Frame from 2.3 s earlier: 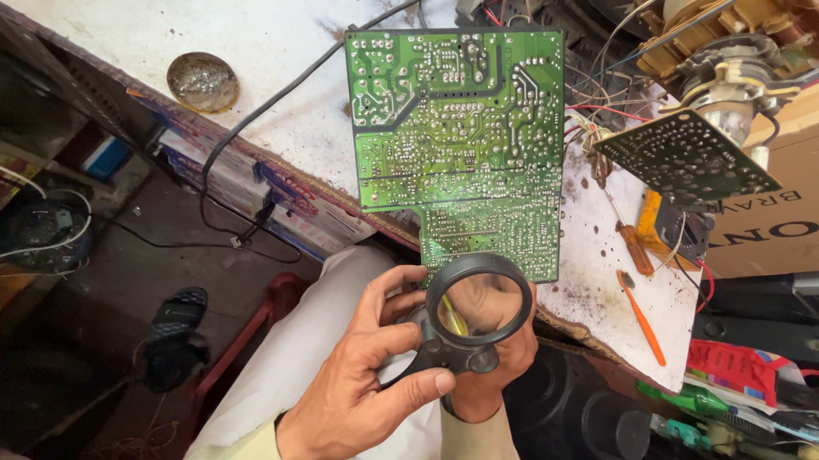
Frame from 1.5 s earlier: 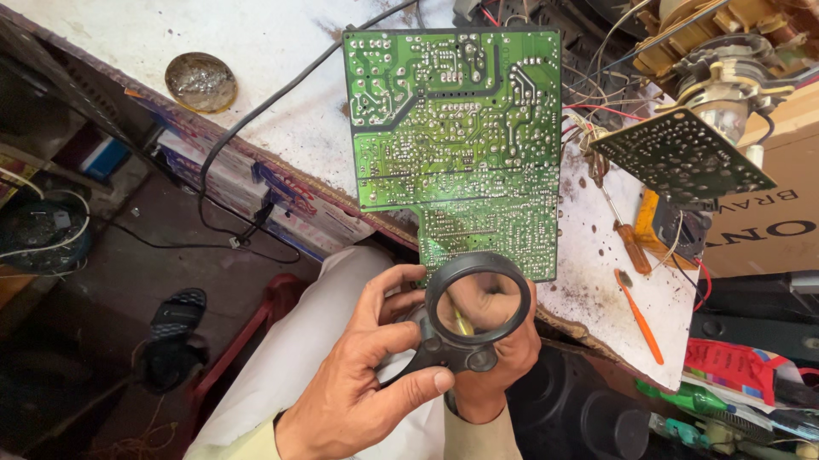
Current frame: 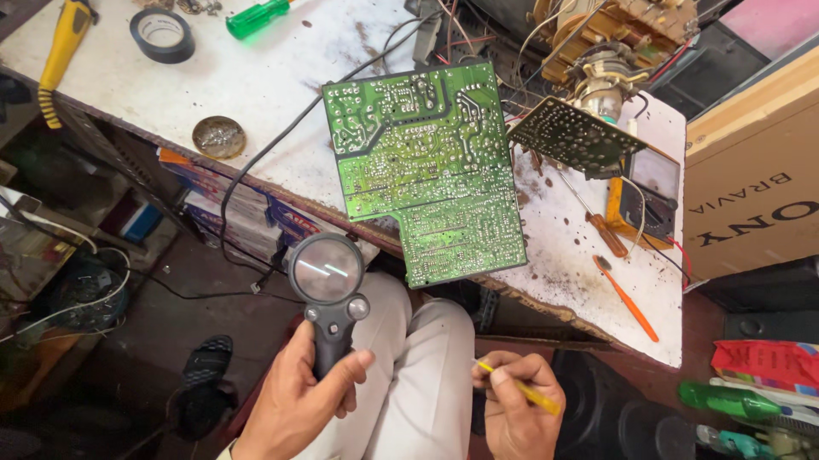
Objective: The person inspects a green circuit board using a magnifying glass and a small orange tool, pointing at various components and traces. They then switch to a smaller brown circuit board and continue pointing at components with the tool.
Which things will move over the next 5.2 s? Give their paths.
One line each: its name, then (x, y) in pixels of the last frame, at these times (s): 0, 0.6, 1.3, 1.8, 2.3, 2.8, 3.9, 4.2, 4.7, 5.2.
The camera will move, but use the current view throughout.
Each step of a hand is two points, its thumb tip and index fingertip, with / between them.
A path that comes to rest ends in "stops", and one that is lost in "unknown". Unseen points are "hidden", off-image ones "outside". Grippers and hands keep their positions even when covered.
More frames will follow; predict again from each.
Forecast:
black magnifying glass: (330, 302) (451, 303) (464, 294) (462, 293) (463, 292) (464, 291) (458, 296) (454, 296) (451, 297) (427, 300)
small yellow pointed tool: (521, 387) (510, 366) (498, 313) (495, 309) (483, 288) (496, 304) (567, 354) (507, 325) (478, 338) (567, 315)
orange toothbrush: (627, 299) (627, 299) (627, 299) (627, 299) (627, 299) (627, 299) (537, 294) (483, 277) (430, 272) (531, 273)
left hand: (363, 358)/(354, 333) (445, 352)/(426, 335) (456, 340)/(452, 313) (456, 341)/(449, 319) (459, 340)/(453, 315) (458, 338)/(454, 314) (452, 344)/(450, 313) (448, 341)/(448, 312) (446, 342)/(447, 313) (424, 342)/(430, 312)
right hand: (497, 373)/(505, 376) (481, 343)/(491, 342) (462, 273)/(482, 267) (455, 268)/(473, 261) (447, 264)/(471, 244) (460, 271)/(478, 252) (538, 325)/(545, 298) (486, 304)/(487, 286) (475, 309)/(473, 297) (521, 293)/(532, 280)

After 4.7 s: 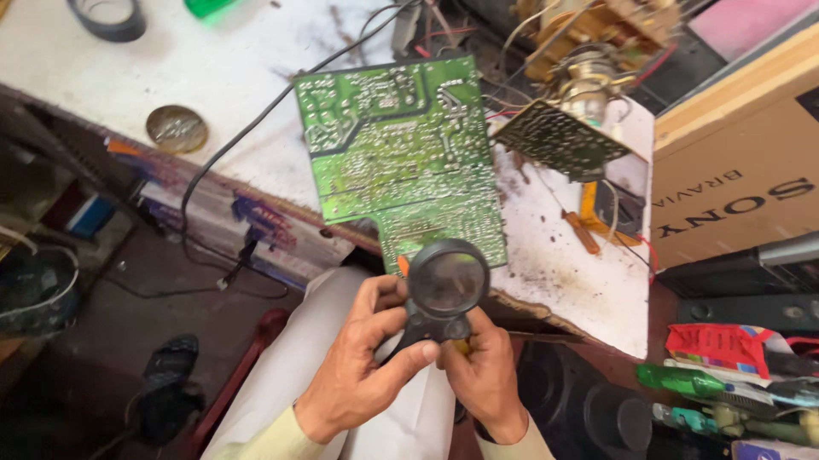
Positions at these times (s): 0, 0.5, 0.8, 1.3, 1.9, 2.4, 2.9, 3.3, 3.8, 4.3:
black magnifying glass: (438, 307) (412, 309) (395, 306) (395, 305) (394, 311) (391, 310) stops
small yellow pointed tool: (462, 345) (550, 320) (551, 315) (460, 315) (464, 262) (489, 273) (515, 229) (453, 237) (509, 224) (494, 232)
orange toothbrush: (412, 276) (516, 276) (530, 266) (442, 276) (429, 217) (460, 222) (488, 180) (421, 184) (474, 178) (454, 182)
left hand: (433, 354)/(433, 323) (409, 354)/(414, 322) (398, 352)/(402, 321) (398, 349)/(402, 321) (390, 349)/(399, 320) (388, 349)/(400, 320) (386, 349)/(395, 321) (386, 347)/(396, 323) (380, 347)/(396, 324) (376, 350)/(392, 328)
right hand: (459, 316)/(457, 303) (504, 299)/(515, 284) (512, 289)/(518, 280) (449, 283)/(455, 287) (450, 225)/(459, 237) (473, 242)/(473, 246) (478, 216)/(476, 216) (447, 203)/(449, 218) (471, 211)/(474, 205) (458, 215)/(457, 223)

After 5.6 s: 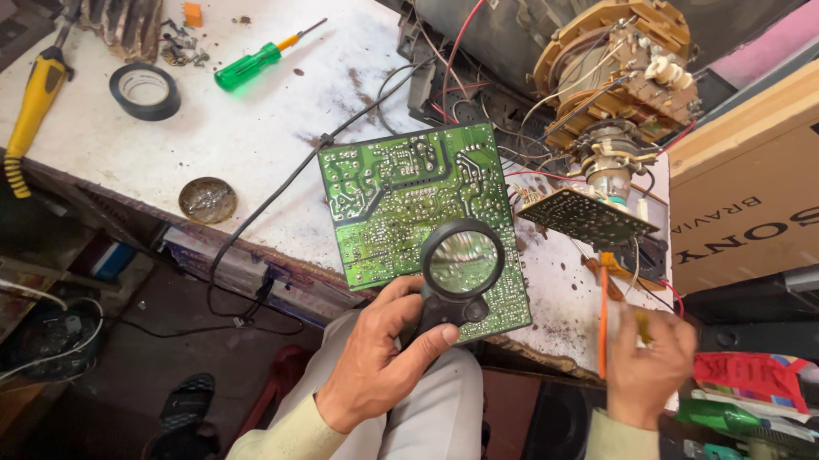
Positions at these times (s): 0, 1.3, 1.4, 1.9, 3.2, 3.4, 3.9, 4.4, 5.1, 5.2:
small yellow pointed tool: (642, 327) (481, 278) (474, 284) (479, 278) (485, 276) (486, 272) (483, 275) (484, 281) (480, 287) (486, 282)
orange toothbrush: (603, 322) (532, 319) stops
left hand: (450, 335)/(426, 333) (450, 339)/(443, 319) stops
right hand: (630, 316)/(637, 319) (447, 261)/(459, 238) (446, 264)/(460, 239) (446, 259)/(462, 243) (452, 259)/(468, 240) (454, 258)/(471, 240) (450, 258)/(466, 236) (451, 257)/(462, 238) (449, 258)/(458, 237) (454, 253)/(463, 236)

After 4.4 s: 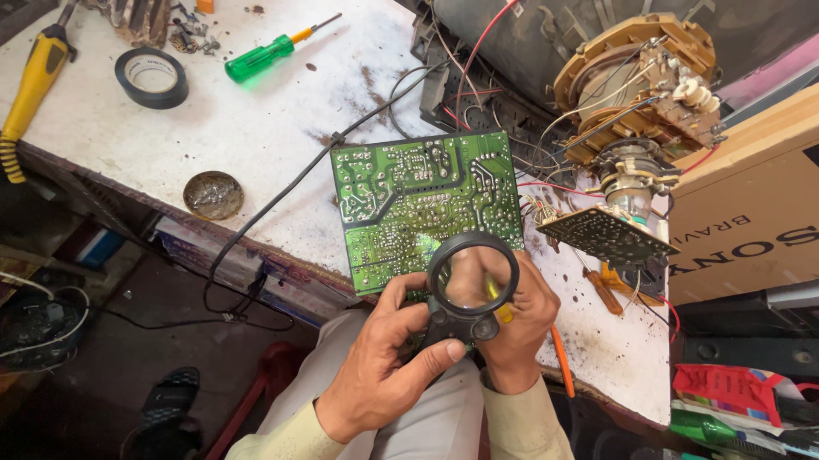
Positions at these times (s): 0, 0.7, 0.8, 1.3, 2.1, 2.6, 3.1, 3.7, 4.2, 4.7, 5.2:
small yellow pointed tool: (495, 295) (491, 301) (497, 297) (488, 303) (469, 300) (466, 296) (465, 294) (469, 294) (465, 293) (468, 293) (623, 383)
right hand: (462, 269)/(474, 250) (460, 270)/(471, 249) (465, 265)/(475, 249) (452, 267)/(466, 255) (439, 272)/(459, 266) (438, 269)/(456, 264) (437, 270)/(455, 257) (441, 268)/(458, 259) (440, 272)/(456, 258) (440, 268)/(457, 256) (603, 347)/(616, 324)

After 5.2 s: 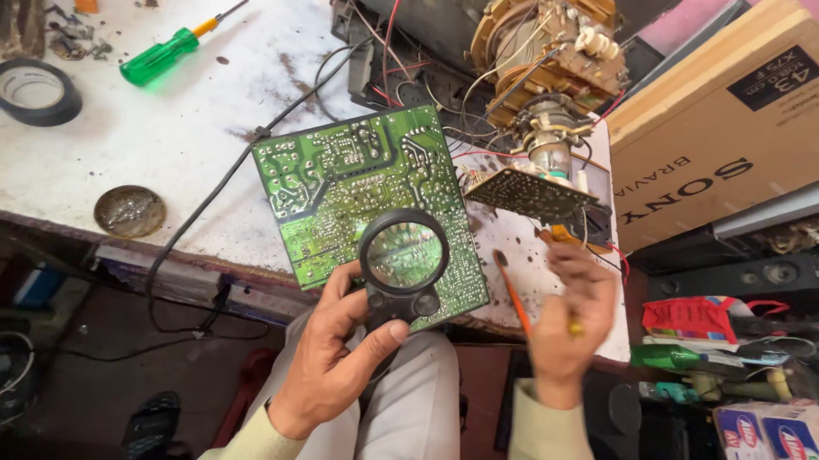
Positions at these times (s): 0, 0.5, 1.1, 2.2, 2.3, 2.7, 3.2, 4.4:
black magnifying glass: (401, 286) (415, 292) (410, 287) (401, 287) (401, 287) (394, 293) (480, 285) (510, 287)
small yellow pointed tool: (575, 327) (550, 317) (494, 300) (450, 293) (472, 275) (533, 303) (574, 341) (540, 312)
orange toothbrush: (516, 300) (518, 302) (467, 277) (414, 271) (440, 270) (497, 265) (547, 287) (519, 247)
left hand: (402, 331)/(409, 305) (416, 338)/(404, 317) (411, 333)/(399, 317) (403, 334)/(406, 304) (402, 332)/(404, 306) (395, 337)/(405, 310) (473, 336)/(478, 291) (506, 339)/(492, 296)
right hand: (554, 297)/(562, 273) (532, 296)/(539, 289) (459, 273)/(468, 267) (431, 290)/(424, 272) (437, 275)/(439, 275) (499, 280)/(502, 279) (548, 308)/(554, 293) (526, 273)/(536, 268)

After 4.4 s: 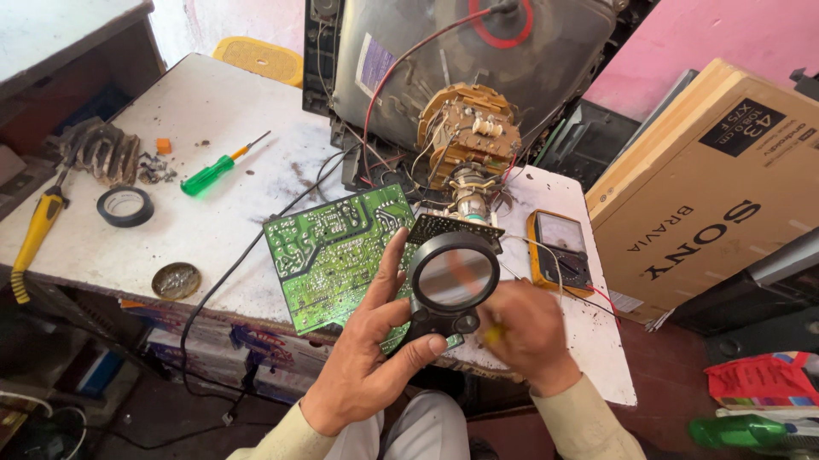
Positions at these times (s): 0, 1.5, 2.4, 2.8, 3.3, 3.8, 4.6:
black magnifying glass: (444, 304) (439, 298) (431, 298) (433, 293) (434, 303) (446, 305) (463, 299)
small yellow pointed tool: (493, 335) hidden (472, 306) (481, 297) (485, 308) (490, 319) (515, 308)
orange toothbrush: (468, 281) hidden (445, 267) (464, 252) (444, 285) (475, 276) (513, 260)
left hand: (441, 344)/(435, 316) (434, 341)/(434, 298) (426, 338)/(435, 301) (429, 332)/(431, 299) (428, 343)/(436, 307) (441, 344)/(440, 305) (462, 342)/(456, 316)
right hand: (480, 303)/(480, 295) (458, 316)/(463, 301) (454, 297)/(458, 279) (462, 281)/(463, 261) (459, 320)/(456, 292) (480, 300)/(477, 292) (485, 291)/(499, 278)

